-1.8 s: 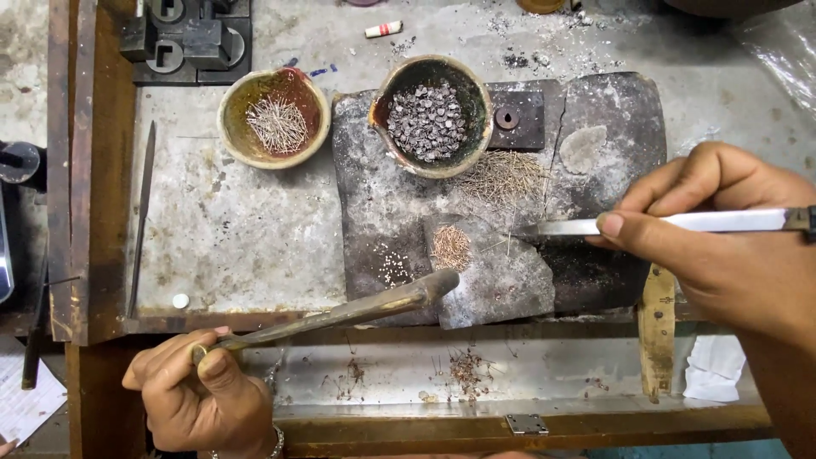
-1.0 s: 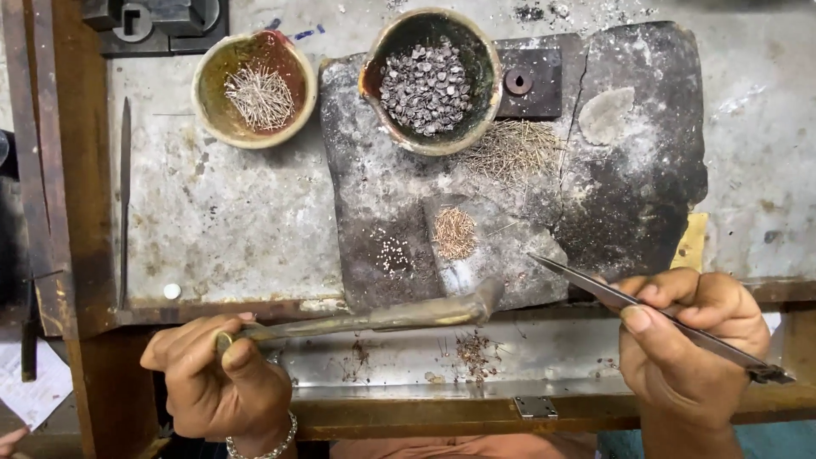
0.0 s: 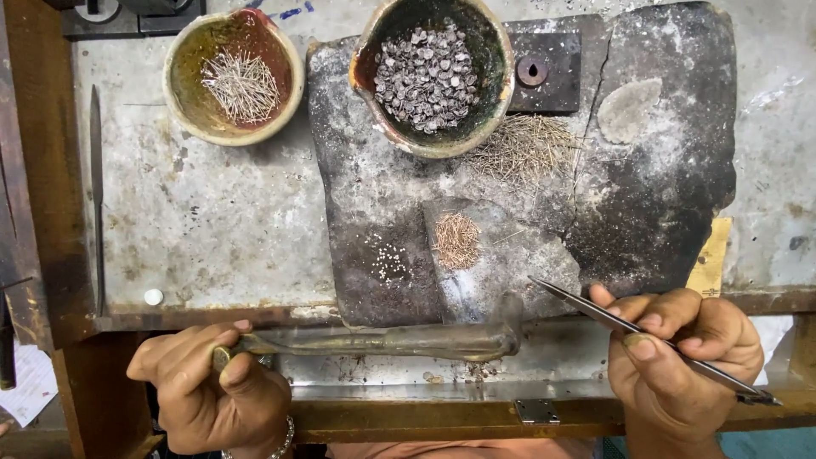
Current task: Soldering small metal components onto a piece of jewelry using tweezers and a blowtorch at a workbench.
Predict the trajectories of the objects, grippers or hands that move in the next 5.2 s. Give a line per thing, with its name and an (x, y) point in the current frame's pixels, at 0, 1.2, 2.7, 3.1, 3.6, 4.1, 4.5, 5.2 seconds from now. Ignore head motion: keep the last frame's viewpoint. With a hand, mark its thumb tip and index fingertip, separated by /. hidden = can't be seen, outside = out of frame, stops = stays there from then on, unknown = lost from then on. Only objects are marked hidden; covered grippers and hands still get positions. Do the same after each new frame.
brass blowtorch: (372, 342) (371, 354) (377, 355) (378, 354) (357, 350) (340, 346) stops
steel tweezers: (653, 340) (654, 338) (656, 335) (656, 335) (656, 335) (662, 348) (613, 412) (663, 299)
tiny metal stud: hidden hidden (519, 296) (519, 296) (519, 296) (524, 313) (481, 351) hidden
left hand: (233, 361)/(228, 341) (226, 366)/(220, 346) (230, 365)/(224, 346) (230, 367)/(222, 344) (207, 364)/(201, 343) (195, 360)/(197, 338) (193, 368)/(188, 351) (176, 375)/(177, 360)
right hand: (640, 344)/(690, 357) (645, 343)/(688, 349) (648, 340)/(694, 345) (646, 339)/(692, 343) (646, 342)/(693, 345) (666, 359)/(716, 365) (575, 410)/(615, 418) (632, 329)/(681, 293)

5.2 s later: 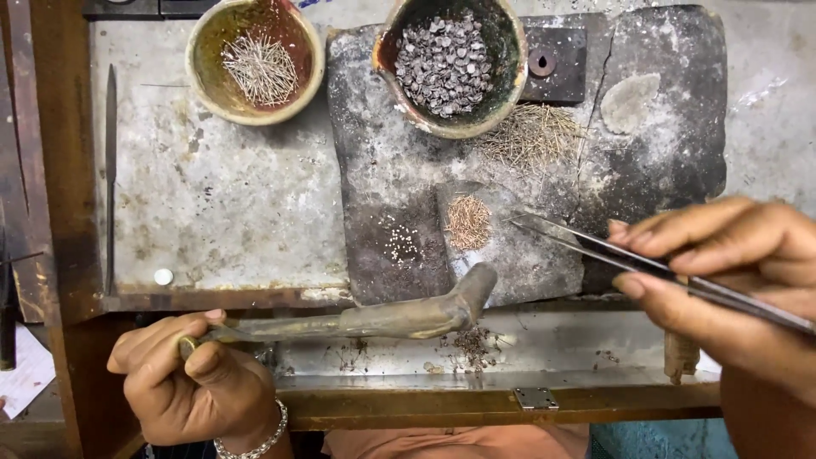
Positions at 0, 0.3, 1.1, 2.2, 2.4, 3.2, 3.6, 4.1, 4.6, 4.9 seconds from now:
brass blowtorch: (347, 324) (345, 321) (382, 299) (400, 313) (398, 319) (402, 323) (403, 321) (403, 322) (385, 317) (371, 311)
steel tweezers: (663, 272) (669, 239) (679, 326) (670, 323) stops
left hand: (197, 342)/(194, 332) (197, 344)/(193, 332) (254, 321)/(244, 310) (271, 323)/(255, 309) (266, 327)/(250, 312) (269, 330)/(256, 313) (270, 327)/(257, 312) (270, 326)/(257, 312) (252, 327)/(238, 309) (239, 322)/(227, 310)
right hand: (634, 302)/(681, 265) (640, 251)/(688, 237) (662, 327)/(704, 335) (648, 324)/(695, 328) stops

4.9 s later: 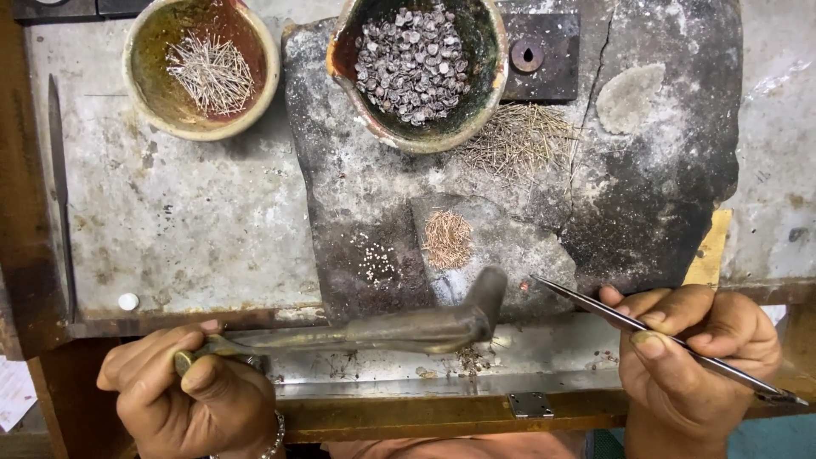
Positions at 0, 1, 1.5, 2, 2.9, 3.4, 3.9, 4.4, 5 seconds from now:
brass blowtorch: (347, 335) (310, 302) (307, 305) (309, 310) (305, 311) (288, 313) (234, 293) (215, 281) (173, 269)
steel tweezers: (666, 340) (548, 406) (546, 404) (534, 432) (549, 433) (631, 436) (725, 434) outside (425, 50)
left hand: (196, 363)/(190, 343) (153, 386)/(153, 362) (144, 392)/(151, 365) (147, 395)/(149, 370) (140, 400)/(152, 369) (120, 405)/(140, 376) (76, 401)/(105, 373) (70, 398)/(95, 370) (43, 399)/(77, 379)
right hand: (644, 342)/(695, 350) (514, 402)/(530, 399) (520, 391)/(537, 398) (509, 422)/(524, 431) (520, 413)/(540, 425) (597, 432)/(659, 454) (659, 415)/(752, 428) outside (410, 116)/(428, 76)

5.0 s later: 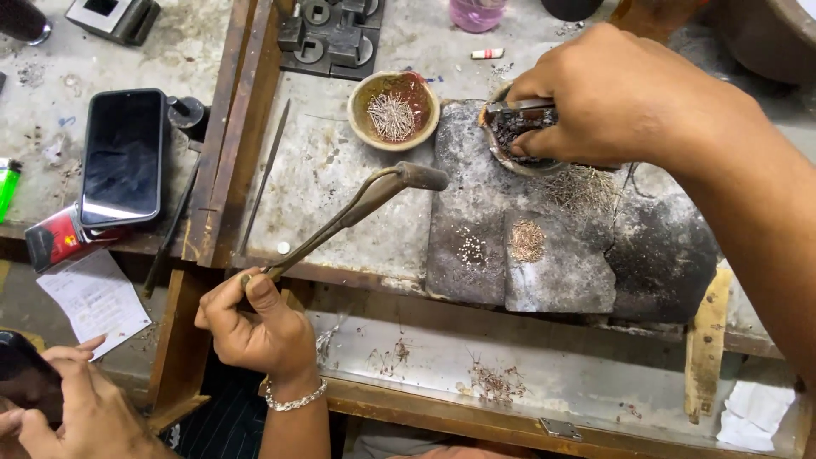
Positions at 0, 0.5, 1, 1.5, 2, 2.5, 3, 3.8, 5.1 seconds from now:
brass blowtorch: (344, 219) (345, 218) (346, 220) (344, 221) (344, 221) (345, 222) (345, 219) (345, 218) (392, 259)
steel tweezers: (542, 116) (527, 117) (530, 120) (532, 127) (542, 112) (562, 103) (605, 272) (643, 275) (745, 348)
left hand: (255, 276)/(259, 279) (257, 276)/(260, 277) (254, 278)/(261, 279) (253, 276)/(260, 279) (253, 276)/(257, 275) (257, 276)/(261, 279) (257, 274)/(260, 277) (259, 273)/(262, 277) (299, 284)/(291, 280)
right hand: (525, 149)/(539, 131) (531, 139)/(535, 129) (530, 143)/(543, 133) (546, 141)/(496, 130) (548, 125)/(546, 128) (541, 115)/(538, 109) (600, 265)/(564, 258) (608, 295)/(560, 247) outside

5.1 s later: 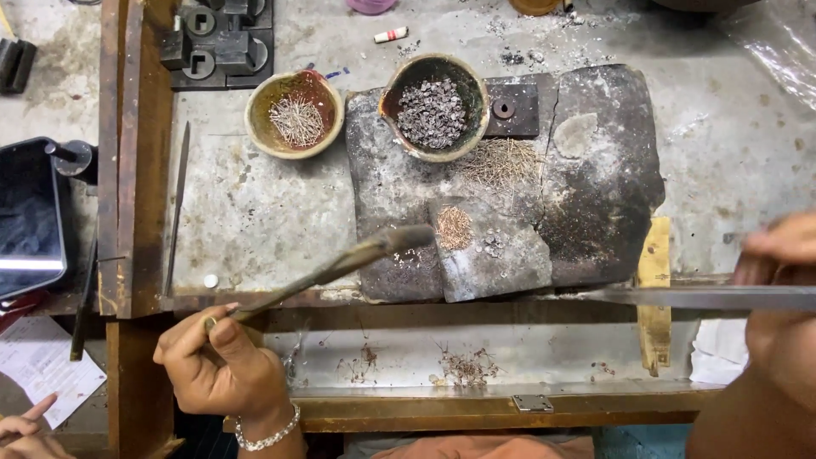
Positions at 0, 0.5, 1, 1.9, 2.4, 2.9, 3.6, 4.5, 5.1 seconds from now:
brass blowtorch: (325, 273) (376, 306) (374, 299) (379, 299) (379, 304) (377, 303) (386, 298) (393, 301) (400, 310)
steel tweezers: (689, 297) (625, 351) (607, 340) (591, 331) (568, 333) (606, 326) (582, 341) (585, 344) (590, 348)
left hand: (219, 322)/(218, 317) (273, 309)/(268, 310) (270, 308)/(266, 308) (274, 307)/(269, 309) (272, 311)/(265, 309) (270, 310)/(266, 308) (285, 310)/(272, 306) (288, 317)/(275, 316) (302, 332)/(276, 334)
right hand: outside/(751, 249) (596, 349)/(632, 354) (576, 339)/(616, 345) (566, 341)/(600, 339) (558, 370)/(583, 372) (583, 326)/(623, 327) (565, 353)/(601, 360) (561, 350)/(603, 362) (561, 353)/(608, 366)

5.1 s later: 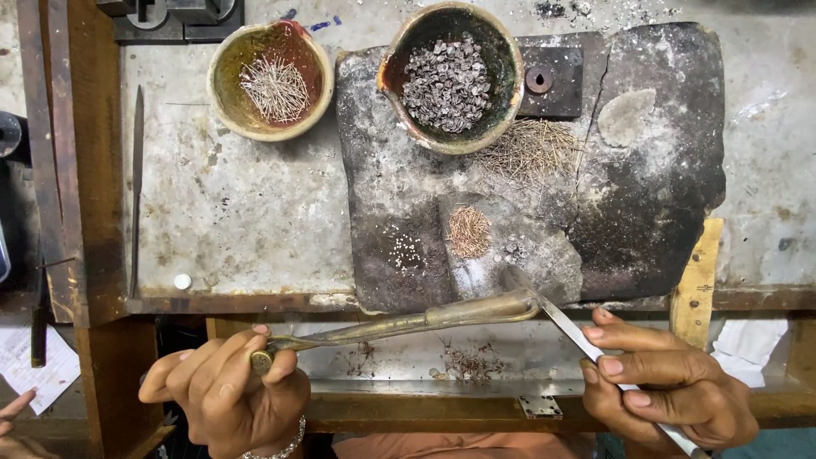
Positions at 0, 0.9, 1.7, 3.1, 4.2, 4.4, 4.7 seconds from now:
steel tweezers: (618, 376) (623, 367) (639, 368) (658, 361) (644, 367) (655, 371) (658, 369)
left hand: (285, 355)/(255, 353) (253, 352)/(241, 343) (286, 342)/(266, 335) (289, 346)/(266, 340) (273, 342)/(261, 333) (293, 341)/(272, 332) (290, 341)/(271, 333)
right hand: (583, 376)/(640, 402) (599, 366)/(646, 381) (610, 366)/(657, 377) (641, 351)/(684, 361) (620, 364)/(666, 384) (625, 366)/(671, 381) (628, 361)/(674, 380)

